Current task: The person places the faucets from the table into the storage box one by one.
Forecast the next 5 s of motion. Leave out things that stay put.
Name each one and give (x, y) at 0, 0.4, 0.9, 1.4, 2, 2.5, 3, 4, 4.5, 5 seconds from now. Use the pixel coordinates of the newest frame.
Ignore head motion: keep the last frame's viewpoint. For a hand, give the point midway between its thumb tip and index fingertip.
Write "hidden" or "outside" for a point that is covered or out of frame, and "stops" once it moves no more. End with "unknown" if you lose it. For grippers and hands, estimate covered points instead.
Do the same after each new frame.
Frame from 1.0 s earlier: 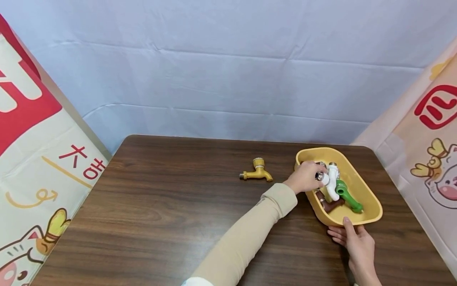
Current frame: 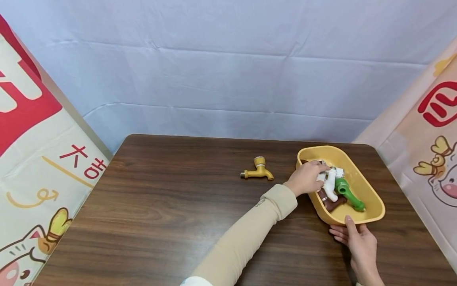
left hand: (331, 175) (328, 173) (324, 174) (318, 177) (306, 179) (293, 176) (281, 168) (270, 164) stops

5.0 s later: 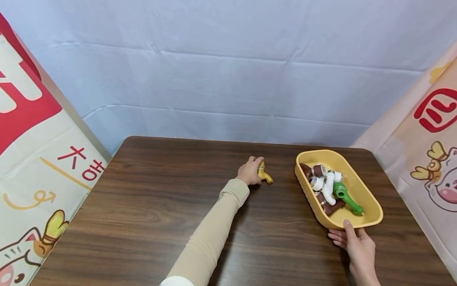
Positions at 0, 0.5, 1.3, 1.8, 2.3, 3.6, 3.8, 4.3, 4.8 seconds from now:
yellow faucet: (262, 173) (262, 174) (266, 170) (271, 169) (280, 170) (303, 168) (309, 169) (318, 169) (327, 171)
left hand: (268, 169) (269, 169) (273, 166) (278, 165) (286, 165) (312, 163) (317, 164) (326, 165) (333, 167)

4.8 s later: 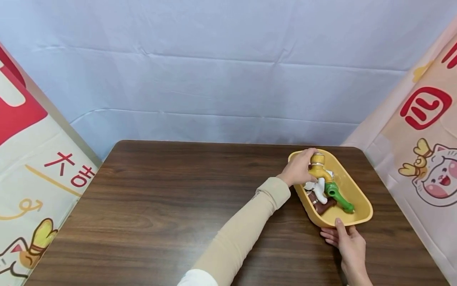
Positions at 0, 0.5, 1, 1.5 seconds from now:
left hand: (324, 166) (330, 166) (316, 168) (296, 175)

